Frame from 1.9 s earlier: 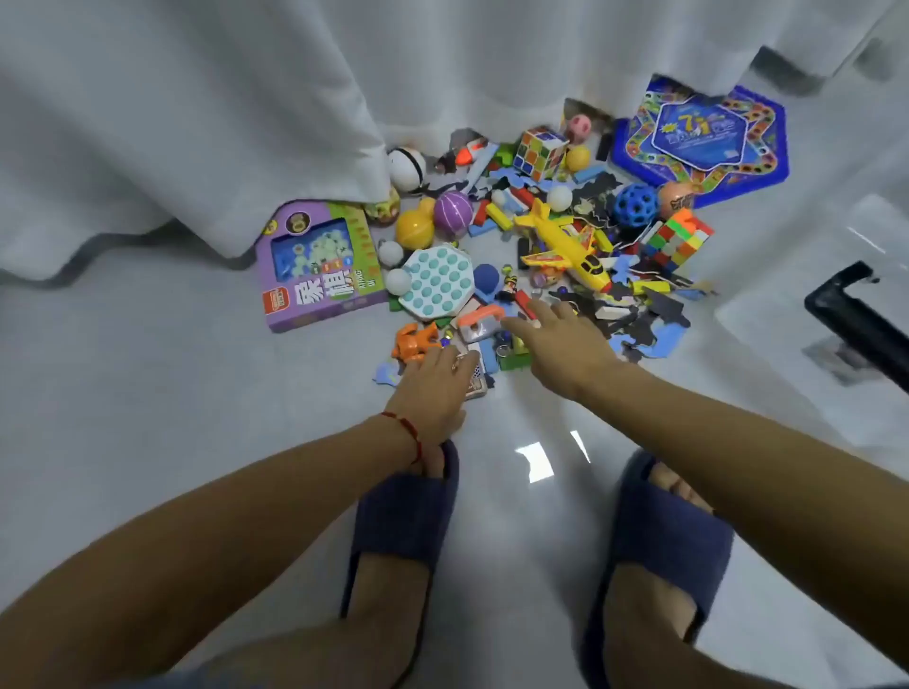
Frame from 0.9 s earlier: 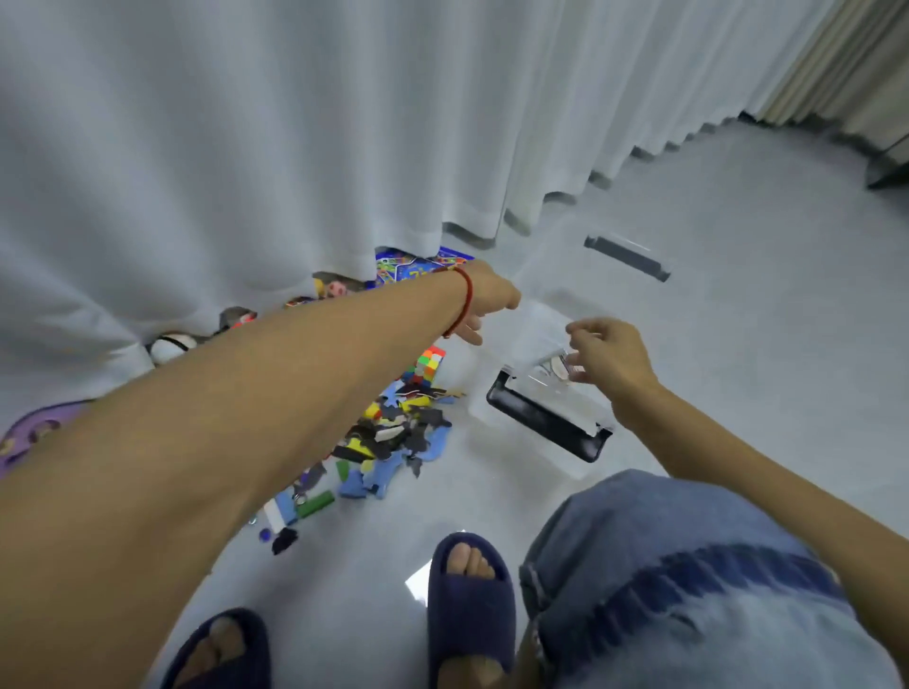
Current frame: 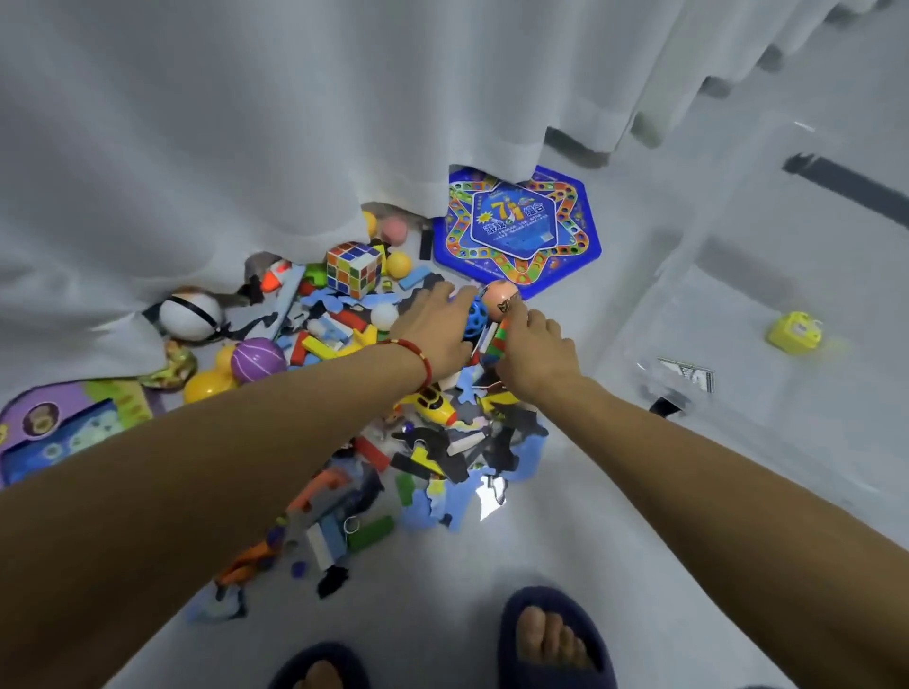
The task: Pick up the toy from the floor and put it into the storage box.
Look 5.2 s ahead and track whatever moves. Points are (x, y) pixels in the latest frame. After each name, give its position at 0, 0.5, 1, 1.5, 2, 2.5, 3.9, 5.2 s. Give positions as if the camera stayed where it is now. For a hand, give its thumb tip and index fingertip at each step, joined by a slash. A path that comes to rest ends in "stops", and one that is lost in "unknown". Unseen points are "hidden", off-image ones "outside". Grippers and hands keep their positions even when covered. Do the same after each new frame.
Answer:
blue ball with holes: (473, 317) (461, 298) (687, 307) (701, 285) stops
bright stickerless puzzle cube: (494, 342) (518, 314) (778, 346) (775, 317) stops
yellow toy airplane: (430, 403) (430, 403) (430, 403) (430, 403) (396, 381) (404, 345) (726, 341) (726, 341)
purple striped ball: (257, 361) (257, 361) (257, 361) (257, 361) (257, 361) (257, 361) (256, 360) (802, 421)
peach doll-head ball: (500, 297) (500, 297) (500, 297) (500, 297) (500, 297) (500, 297) (503, 295) (879, 421)
left hand: (462, 343)/(468, 288) (484, 324)/(467, 280) (793, 340)/(733, 268) (354, 409)/(359, 370) (283, 488)/(263, 435) (326, 422)/(314, 371) (267, 431)/(263, 393) (892, 334)/(894, 311)
right hand: (493, 359)/(518, 305) (502, 336)/(546, 282) outside (641, 378)/(616, 375) (419, 427)/(439, 386) (427, 384)/(438, 349) (462, 349)/(464, 305) outside

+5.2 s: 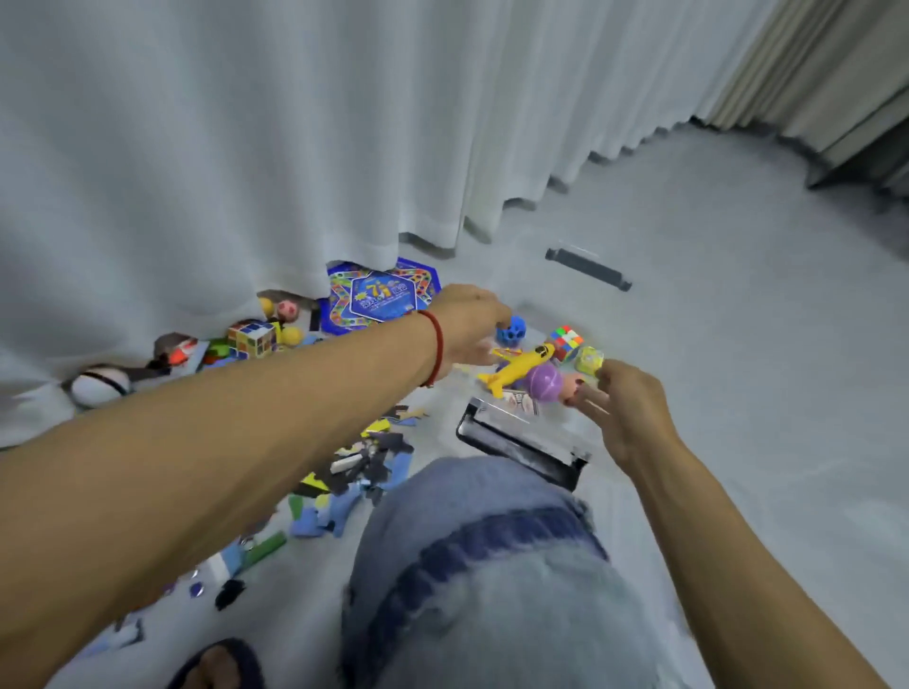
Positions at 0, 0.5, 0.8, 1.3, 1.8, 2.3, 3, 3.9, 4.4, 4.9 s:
mint octagonal pop-it toy: (144, 498) (144, 498) (144, 498) (155, 497) (189, 462) (418, 353) (524, 374) stops
white ball with black band: (101, 385) (101, 385) (101, 385) (101, 385) (101, 385) (101, 385) (101, 385) (123, 382) (323, 328) (385, 362)
white-edged puzzle cube: (251, 340) (251, 340) (251, 340) (251, 340) (251, 340) (251, 340) (251, 340) (247, 335) (389, 320) hidden
left hand: (507, 326)/(512, 316) (211, 396)/(218, 392) (148, 501)/(144, 476) (166, 538)/(131, 507) (140, 525)/(123, 493) (305, 397)/(320, 388) (194, 463)/(191, 441) (118, 388)/(128, 364) (331, 313)/(321, 302) (476, 332)/(463, 315)
right hand: (594, 376)/(589, 372) (406, 384)/(395, 381) (278, 462)/(275, 445) (173, 487)/(177, 446) (190, 431)/(203, 414) (436, 365)/(435, 349) (333, 424)/(323, 423) (251, 349)/(239, 325) (378, 311)/(393, 307) (553, 377)/(547, 379)

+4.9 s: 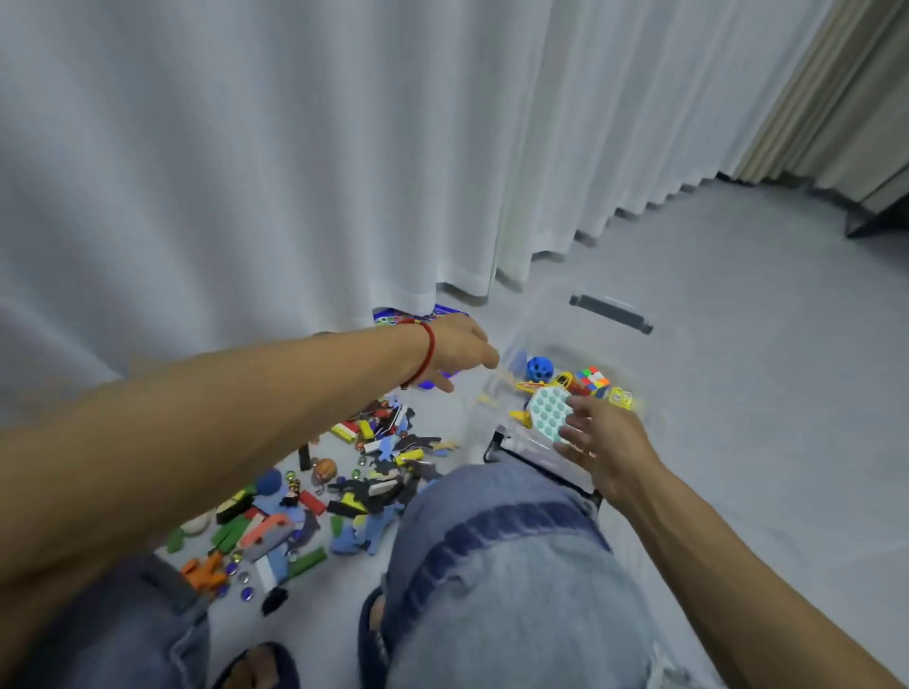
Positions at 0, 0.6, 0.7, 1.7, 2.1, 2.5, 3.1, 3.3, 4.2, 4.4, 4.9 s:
white ball with black band: (421, 392) (482, 427) (492, 433) stops
large yellow ball: (190, 462) (190, 462) (190, 462) (245, 439) (445, 370) hidden hidden hidden hidden hidden hidden
dark blue ball: (267, 480) (267, 480) (267, 480) (305, 447) (502, 385) hidden hidden hidden hidden hidden hidden
orange toy figure: (205, 572) (205, 572) (205, 572) (205, 572) (205, 574) (206, 575) (207, 577) (222, 581) (310, 524) (312, 528) (289, 527)
grey and coral toy: (266, 534) (266, 534) (266, 534) (266, 534) (266, 534) (266, 534) (266, 534) (290, 524) (400, 480) (404, 470) (415, 442)
left hand: (497, 362)/(488, 349) (242, 473)/(233, 460) (227, 499)/(215, 486) (262, 438)/(246, 419) (453, 362)/(451, 357) (440, 378)/(446, 364) (202, 585)/(193, 566) (210, 609)/(197, 565) (313, 523)/(300, 511) (316, 526)/(306, 521) (300, 521)/(288, 516)
right hand: (568, 405)/(564, 407) (328, 462)/(329, 460) (313, 477)/(313, 467) (307, 430)/(294, 443) (504, 366)/(496, 372) (554, 406)/(542, 407) (292, 545)/(274, 530) (279, 558)/(241, 539) (368, 496)/(385, 477) (370, 557)/(355, 480) (360, 505)/(354, 476)

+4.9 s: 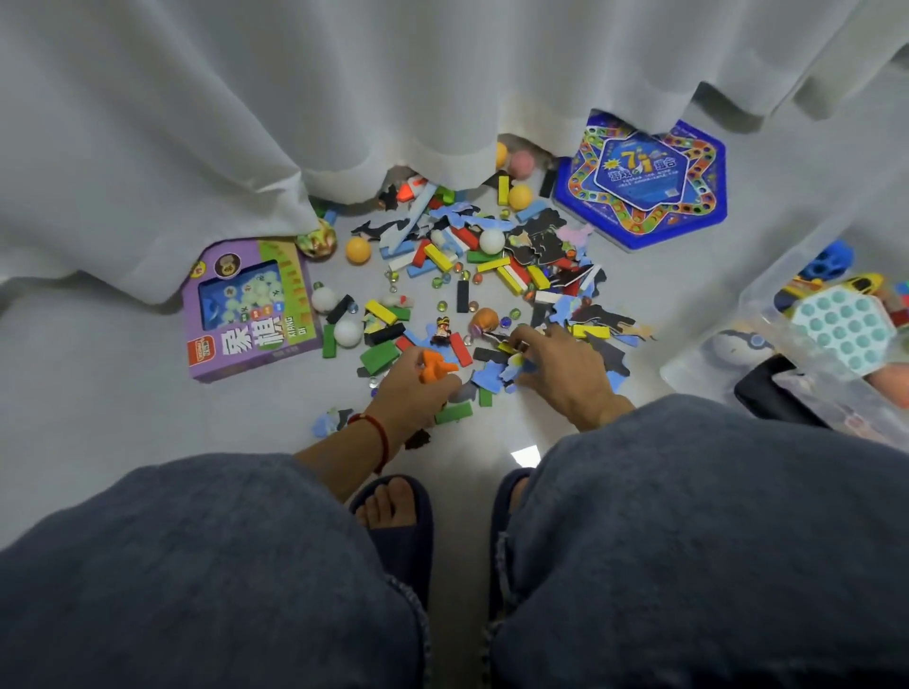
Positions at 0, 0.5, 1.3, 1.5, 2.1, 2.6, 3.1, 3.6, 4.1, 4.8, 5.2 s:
orange toy figure: (435, 367) (531, 303) (873, 374) stops
grey and coral toy: (635, 335) (694, 301) hidden hidden hidden hidden hidden hidden hidden hidden hidden
blue and black puzzle piece: (331, 423) (331, 423) (331, 423) (337, 424) (356, 428) (369, 425) (378, 419) (370, 426) hidden hidden hidden
bunch of white, blue and black pieces: (417, 412) (417, 412) (417, 412) (417, 412) (416, 418) (428, 409) (440, 401) (493, 373) (434, 427) (363, 448) (393, 432)
green wooden block: (453, 413) (453, 413) (453, 413) (453, 413) (453, 413) (453, 413) (453, 413) (453, 413) (457, 420) (462, 428) (485, 421)
left hand: (459, 381)/(444, 368) (594, 323)/(565, 295) (493, 343)/(499, 321) (359, 415)/(356, 390) (372, 431)/(356, 421) (389, 432)/(372, 418) (394, 428)/(386, 408) (384, 419)/(381, 409) (425, 404)/(454, 411) (366, 411)/(374, 430) (411, 419)/(395, 411)
right hand: (519, 373)/(518, 340) (647, 308)/(670, 289) (664, 355)/(649, 350) (532, 426)/(528, 397) (410, 452)/(415, 401) (423, 432)/(409, 403) (442, 411)/(424, 388) (479, 384)/(491, 360) (419, 425)/(416, 401) (467, 431)/(454, 417) (431, 456)/(425, 435)

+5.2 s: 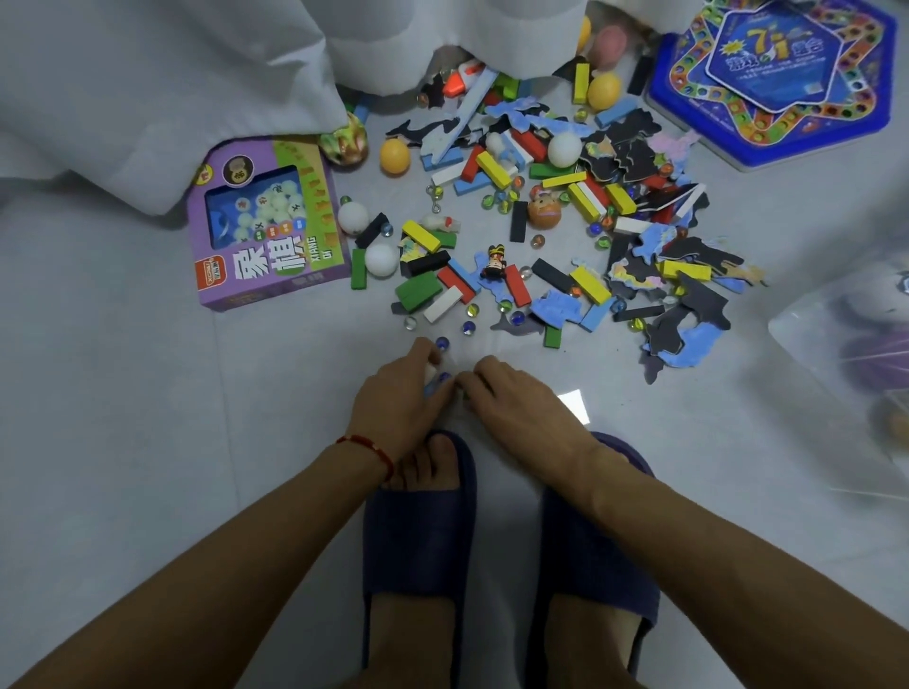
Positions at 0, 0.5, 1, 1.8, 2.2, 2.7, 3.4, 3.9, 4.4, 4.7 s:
bunch of white, blue and black pieces: (432, 381) (500, 367) hidden hidden hidden hidden hidden hidden hidden hidden
green wooden block: (547, 374) (603, 364) (690, 345) (800, 321) stops
bunch of blue and black puzzle pieces: (685, 335) (685, 335) (683, 332) (682, 326) (673, 337) (673, 341) (703, 346) (654, 350) (536, 383) (531, 385)
small dark puzzle piece: hidden hidden hidden hidden hidden hidden (659, 347) (655, 340) (651, 333) (649, 329)
left hand: (455, 367)/(436, 356) (497, 304)/(503, 333) unknown
right hand: (477, 410)/(470, 387) (587, 360)/(581, 356) outside (651, 352)/(739, 288) (657, 353)/(710, 309) (696, 371)/(717, 318) (713, 368)/(728, 337) (657, 391)/(667, 335) (639, 359)/(624, 336) (641, 330)/(666, 314)

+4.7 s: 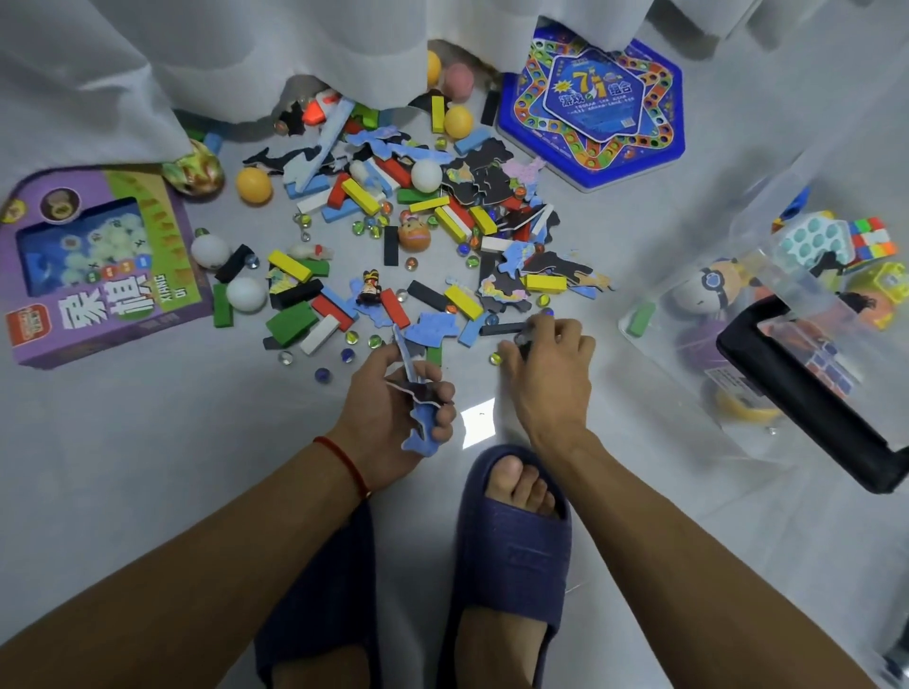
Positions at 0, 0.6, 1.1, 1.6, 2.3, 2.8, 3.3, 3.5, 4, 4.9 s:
bunch of blue and black puzzle pieces: (419, 405) (407, 400) (529, 342) outside hidden hidden hidden hidden hidden hidden
small dark puzzle piece: (523, 338) (545, 371) (589, 383) hidden hidden hidden hidden hidden hidden hidden
black wooden block: (501, 328) (501, 328) hidden hidden (496, 331) (446, 335) (404, 349) (408, 343) (430, 331) hidden
handful of blue and dark puzzle pieces: (504, 288) (504, 288) (504, 288) (504, 288) (504, 288) (504, 288) (505, 276) (505, 271) (526, 264) (414, 341)
left hand: (404, 343)/(440, 377) (399, 338)/(436, 370) (561, 285)/(598, 320) outside (382, 357)/(396, 347) (443, 307)/(477, 319) (409, 316)/(427, 331) (415, 308)/(432, 326) (449, 298)/(458, 311) (413, 311)/(433, 295)
right hand: (513, 340)/(534, 323) (523, 365)/(527, 361) (580, 361)/(569, 358) outside (515, 343)/(511, 322) (437, 334)/(436, 324) (503, 302)/(500, 263) (508, 294)/(502, 259) (535, 266)/(521, 223) (533, 300)/(547, 274)

